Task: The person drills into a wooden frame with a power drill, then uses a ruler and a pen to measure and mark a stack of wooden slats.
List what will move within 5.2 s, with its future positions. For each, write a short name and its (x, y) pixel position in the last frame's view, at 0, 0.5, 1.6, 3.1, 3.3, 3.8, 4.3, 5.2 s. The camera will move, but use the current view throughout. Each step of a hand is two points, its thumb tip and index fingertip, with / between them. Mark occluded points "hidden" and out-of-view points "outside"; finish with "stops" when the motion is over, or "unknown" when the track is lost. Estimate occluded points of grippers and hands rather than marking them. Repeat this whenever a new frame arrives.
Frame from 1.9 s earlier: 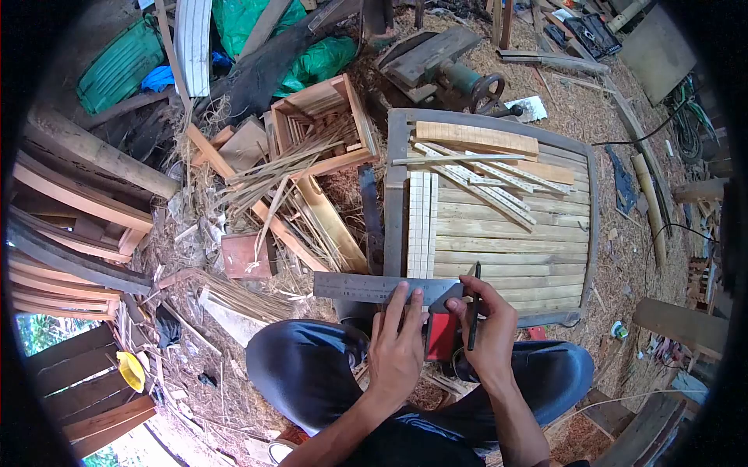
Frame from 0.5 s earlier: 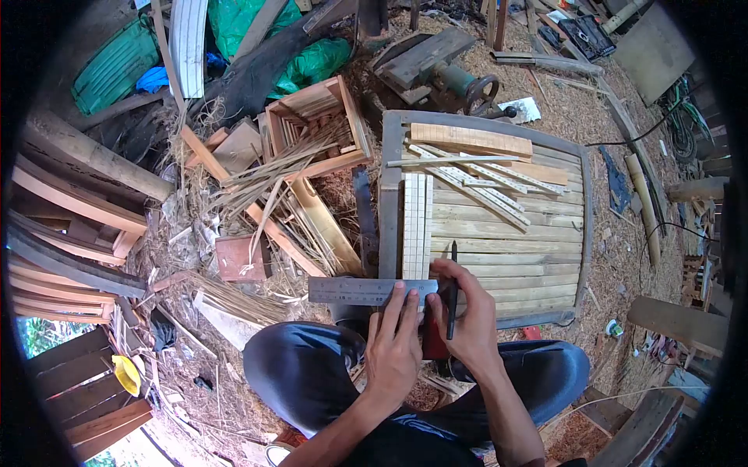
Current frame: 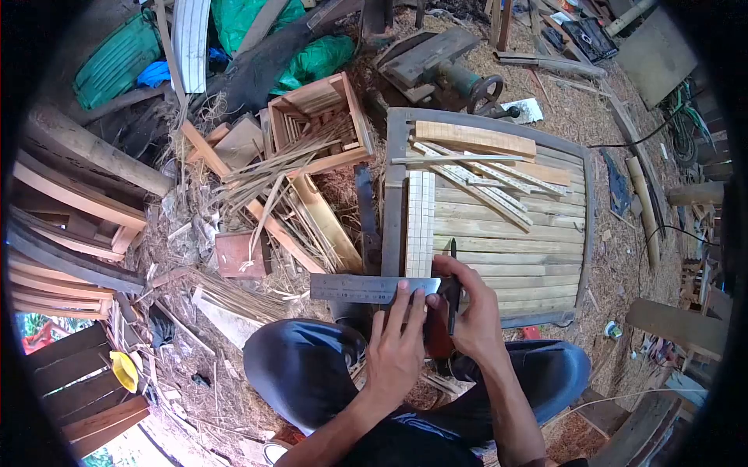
steel try square with red handle: (393, 291) (394, 292) (402, 293) (412, 301) (411, 300) (441, 303) (395, 311) (408, 250)
black pen: (452, 290) (480, 274) (492, 271) (453, 321) (451, 320) (484, 327) (528, 365) (495, 270)
left hand: (418, 318)/(418, 291) (410, 331)/(417, 291) (411, 328)/(417, 288) (399, 309)/(408, 289) (397, 296)/(399, 271) (412, 315)/(405, 283) (378, 281)/(368, 241) (402, 231)/(395, 203)
right hand: (436, 294)/(441, 258) (448, 268)/(444, 265) (461, 268)/(460, 269) (446, 324)/(451, 309) (442, 319)/(446, 306) (469, 325)/(485, 293) (507, 362)/(529, 318) (471, 271)/(483, 241)

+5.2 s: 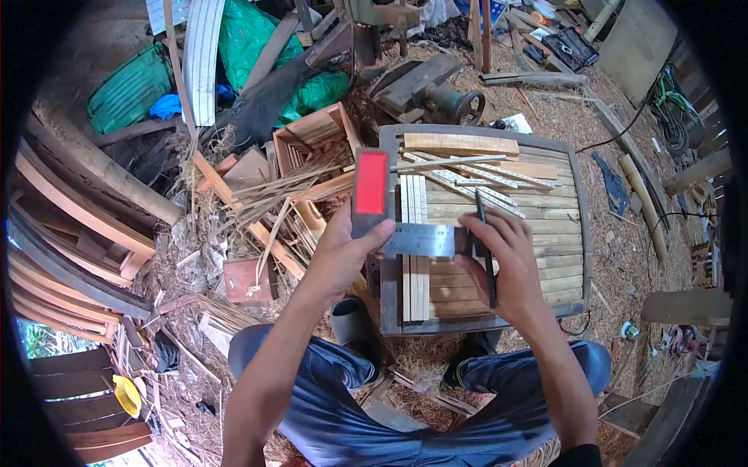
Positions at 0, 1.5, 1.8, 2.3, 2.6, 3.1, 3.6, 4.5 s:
steel try square with red handle: (401, 238) (457, 275) (455, 279) (456, 243) (510, 199) (543, 187) (540, 203) (524, 212)
black pen: (486, 249) (577, 263) (566, 258) (550, 250) (589, 236) (612, 236) (588, 233) hidden
stack of pale marked wooden slats: (415, 259) (415, 259) (415, 259) (415, 259) (415, 246) (414, 245) (427, 252) (434, 266)
left hand: (393, 220)/(387, 200) (419, 311)/(437, 288) (407, 289)/(441, 258) (428, 326)/(385, 292) (440, 294)/(383, 274) (433, 293)/(397, 280) (393, 311)/(379, 286) (398, 219)/(434, 216)
right hand: (463, 253)/(469, 221) (536, 267)/(536, 237) (514, 269)/(499, 259) (519, 244)/(510, 237) (560, 221)/(547, 222) (591, 216)/(579, 214) (564, 219)/(563, 215) (497, 282)/(496, 266)

